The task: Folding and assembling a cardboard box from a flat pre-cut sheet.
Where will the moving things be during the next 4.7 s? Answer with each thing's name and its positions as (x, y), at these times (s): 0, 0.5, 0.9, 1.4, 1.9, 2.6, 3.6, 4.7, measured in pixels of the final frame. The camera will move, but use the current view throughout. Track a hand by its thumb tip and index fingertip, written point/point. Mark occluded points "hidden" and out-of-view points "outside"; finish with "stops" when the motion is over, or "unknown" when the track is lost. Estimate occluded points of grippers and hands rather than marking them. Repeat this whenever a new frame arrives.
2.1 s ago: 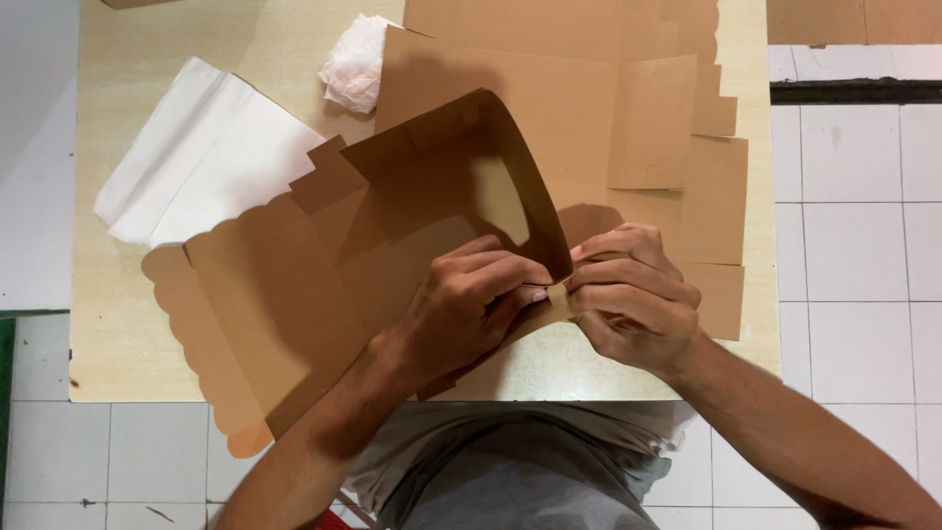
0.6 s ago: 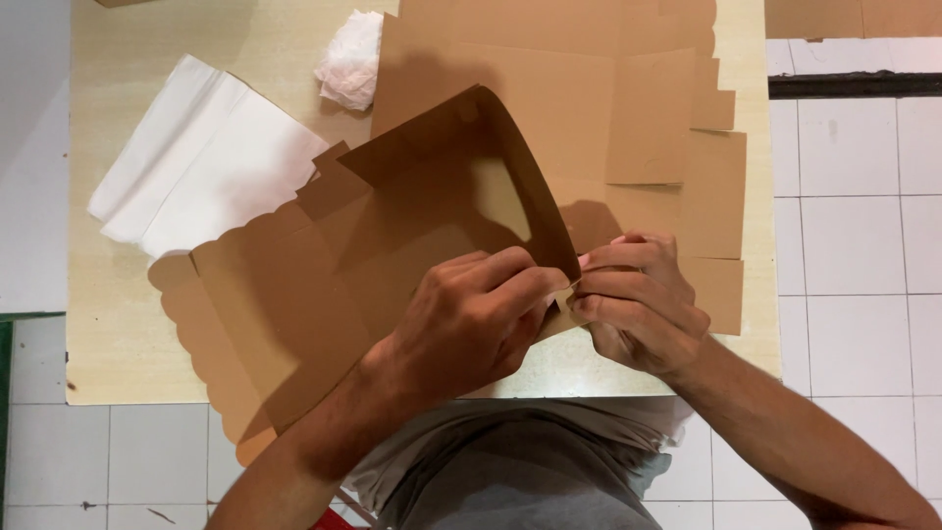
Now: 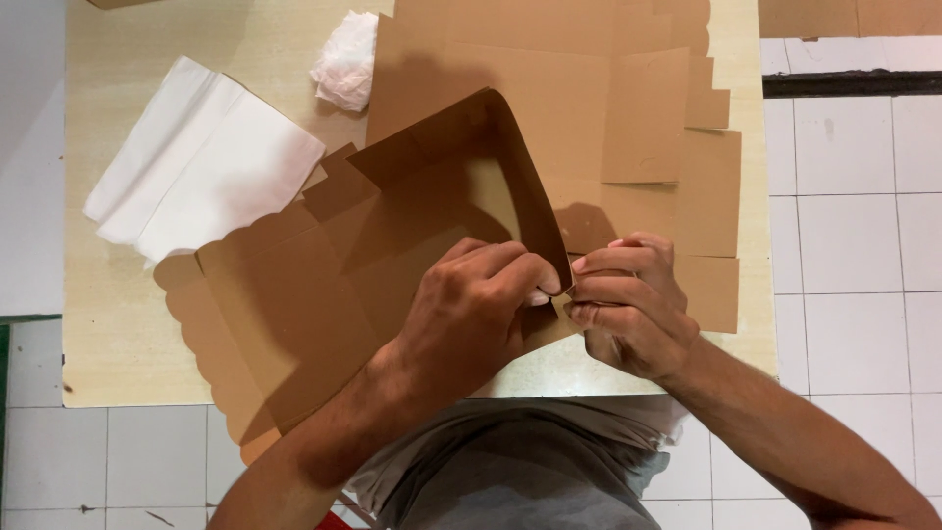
brown cardboard box with scalloped lid: (375, 271) (377, 271) (382, 269) (384, 265) (384, 265) (374, 265) (357, 270) (350, 271)
left hand: (553, 282)/(549, 292) (558, 292)/(551, 301) (557, 288)/(561, 296) (545, 279)/(570, 293) (532, 288)/(574, 299) (555, 277)/(556, 286) (542, 269)/(514, 283) (539, 271)/(516, 285)
right hand: (577, 296)/(570, 317) (573, 295)/(576, 315) (577, 291)/(578, 310) (583, 281)/(582, 301) (579, 285)/(580, 305) (562, 289)/(567, 308) (554, 282)/(567, 306) (542, 293)/(527, 306)

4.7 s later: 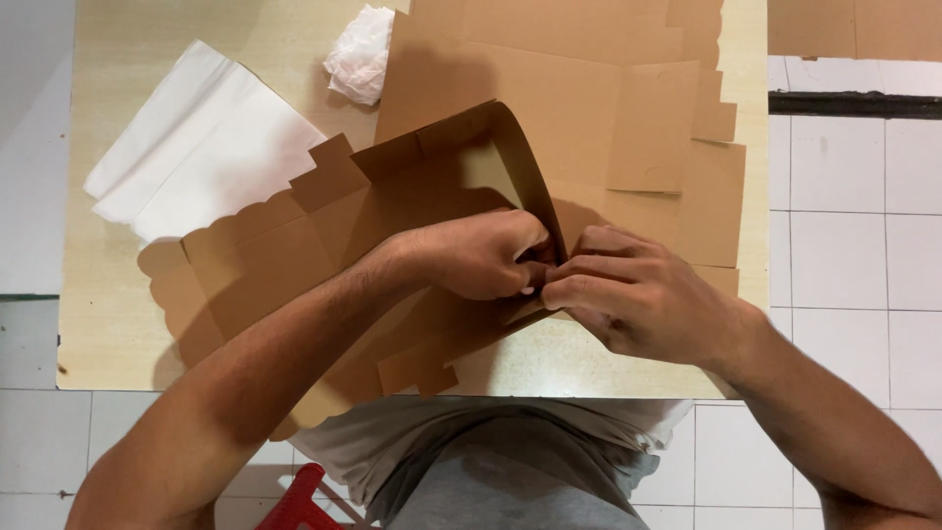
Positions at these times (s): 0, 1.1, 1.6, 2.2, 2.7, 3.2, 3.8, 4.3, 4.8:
brown cardboard box with scalloped lid: (361, 262) (357, 265) (366, 273) (369, 281) (374, 284) (374, 291) (371, 288) (362, 284) (355, 263)
left hand: (546, 272)/(523, 284) (548, 267)/(530, 280) (553, 267)/(543, 279) (560, 268)/(564, 266) (562, 269)/(569, 274) (562, 267)/(580, 271) (556, 266)/(569, 267) (540, 298)/(550, 275) (529, 278)/(536, 279)
right hand: (551, 293)/(537, 305) (568, 275)/(558, 287) (565, 290)/(572, 304) (574, 288)/(573, 295) (580, 279)/(579, 295) (579, 284)/(578, 298) (564, 278)/(571, 294) (572, 267)/(548, 271) (561, 269)/(550, 281)

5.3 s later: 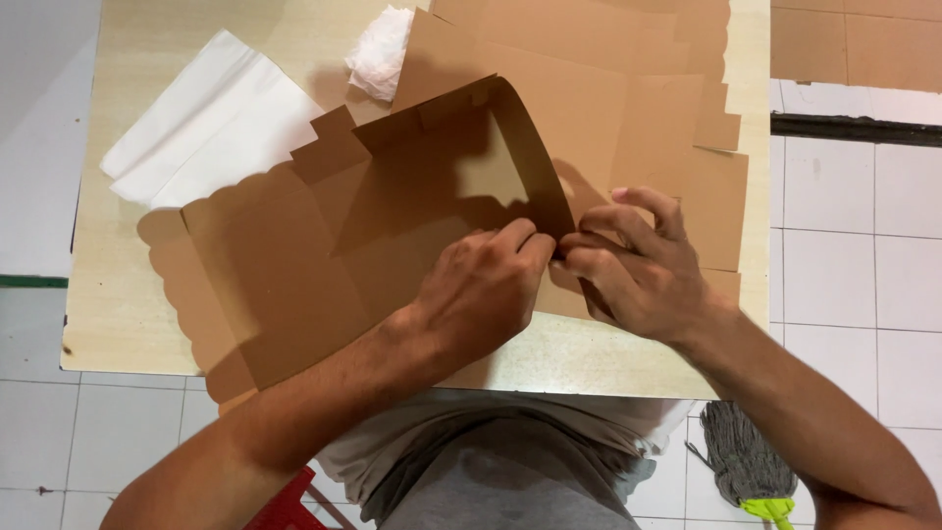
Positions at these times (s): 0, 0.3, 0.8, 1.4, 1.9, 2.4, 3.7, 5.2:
brown cardboard box with scalloped lid: (365, 243) (363, 243) (369, 232) (366, 236) (365, 233) (373, 218) (367, 224) (367, 228)
left hand: (529, 259)/(537, 261) (523, 259)/(530, 262) (522, 254)/(525, 277) (532, 258)/(531, 274) (522, 257)/(522, 294) (529, 310)/(519, 344) (519, 290)/(534, 309) (507, 272)/(519, 295)
right hand: (565, 249)/(570, 263) (556, 241)/(547, 240) (570, 255)/(566, 256) (564, 257)/(566, 248) (571, 259)/(568, 270) (590, 301)/(567, 300) (574, 284)/(524, 275) (553, 272)/(564, 266)

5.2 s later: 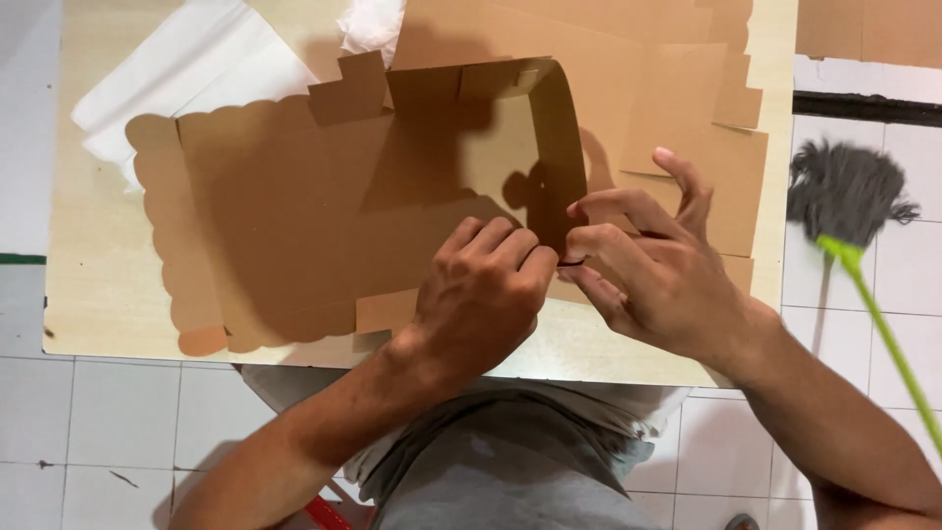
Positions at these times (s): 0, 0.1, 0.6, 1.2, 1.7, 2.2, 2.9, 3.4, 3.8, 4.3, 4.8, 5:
brown cardboard box with scalloped lid: (365, 209) (366, 209) (367, 208) (364, 209) (359, 208) (357, 211) (364, 212) (369, 205) (381, 181) (406, 165) (396, 159) (377, 155)
left hand: (513, 258)/(526, 282) (514, 259)/(526, 280) (528, 251)/(531, 275) (513, 262)/(526, 273) (528, 261)/(533, 268) (528, 312)/(498, 252) (347, 363)/(344, 327) (348, 299)/(358, 309) (372, 259)/(387, 274) (470, 267)/(479, 265) (424, 298)/(378, 266) (367, 260)/(332, 233)
right hand: (563, 259)/(576, 253) (568, 260)/(573, 252) (578, 258)/(571, 251) (569, 253)/(561, 241) (559, 260)/(553, 246) (580, 191)/(600, 138) (521, 108)/(490, 44) (540, 315)/(468, 291) (476, 293)/(486, 302) (522, 290)/(520, 287) (467, 301)/(460, 296) (427, 330)/(404, 249)

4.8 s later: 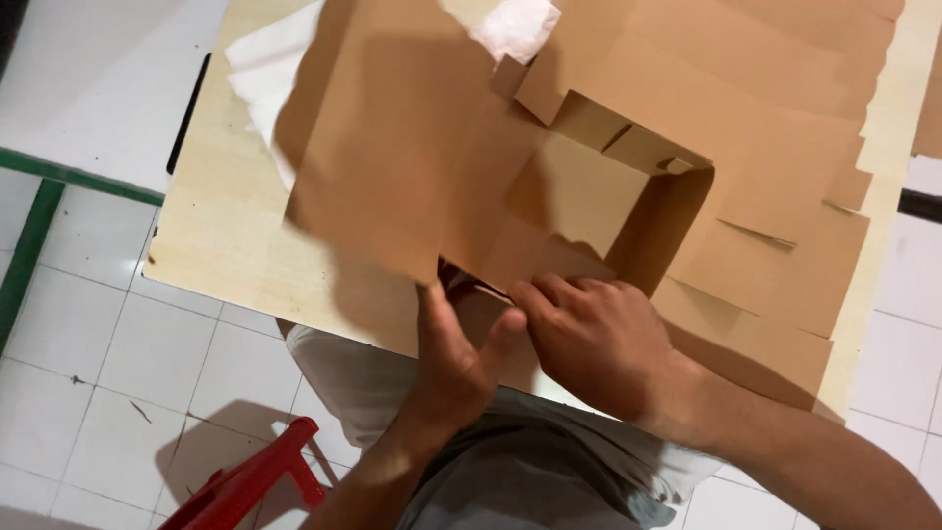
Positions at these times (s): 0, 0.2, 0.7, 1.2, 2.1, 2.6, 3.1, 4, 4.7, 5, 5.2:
brown cardboard box with scalloped lid: (500, 169) (485, 161) (465, 187) (388, 197) (650, 135) (647, 154) (665, 181) (670, 174) (669, 161) (658, 162) (671, 168)
left hand: (501, 304)/(459, 265) (454, 256)/(425, 224) (416, 242)/(390, 223) (323, 283)/(210, 246) (577, 119)/(569, 51) (602, 139)/(589, 75) (593, 175)/(609, 125) (570, 160)/(577, 150) (572, 128)/(576, 112) (577, 120)/(570, 132) (581, 127)/(582, 128)
right hand: (534, 316)/(528, 311) (493, 335)/(484, 254) (565, 134)/(517, 124) (582, 168)/(561, 178) (755, 158)/(795, 92) (729, 157)/(752, 106) (739, 137)/(739, 119) (744, 243)/(752, 105) (803, 180)/(840, 99) (743, 346)/(798, 281) (705, 419)/(779, 296)

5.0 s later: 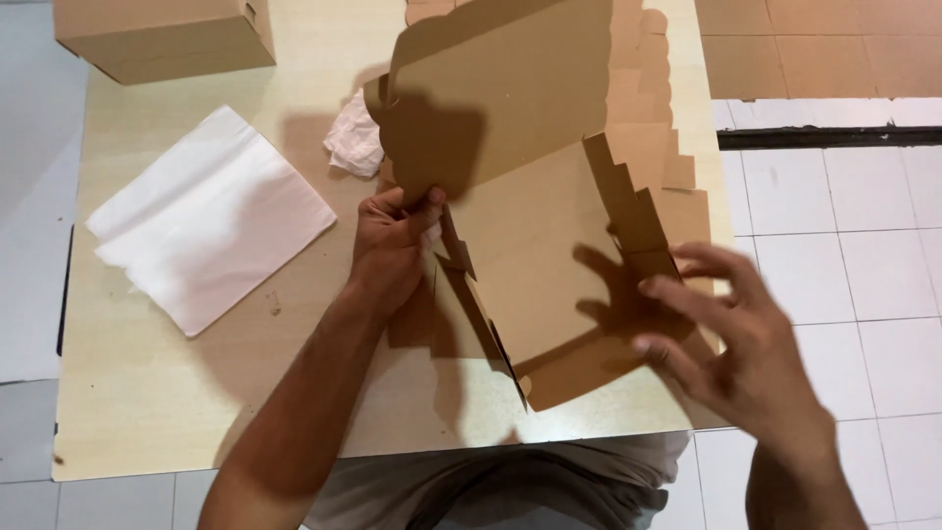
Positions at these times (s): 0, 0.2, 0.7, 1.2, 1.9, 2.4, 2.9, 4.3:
brown cardboard box with scalloped lid: (523, 206) (528, 214) (556, 233) (559, 205) (562, 190) (565, 196) (555, 192) (555, 201)
left hand: (442, 192)/(441, 204) (446, 199)/(447, 200) (474, 234)/(466, 223) (498, 240)/(481, 196) (526, 241)/(476, 178) (519, 243)/(474, 177) (519, 239)/(474, 178) (511, 234)/(453, 201)
right hand: (640, 345)/(657, 279) (635, 420)/(648, 296) (640, 335)/(653, 271) (657, 228)/(631, 224) (552, 302)/(574, 275) (522, 312)/(524, 298) (503, 302)/(525, 311) (516, 290)/(509, 290)

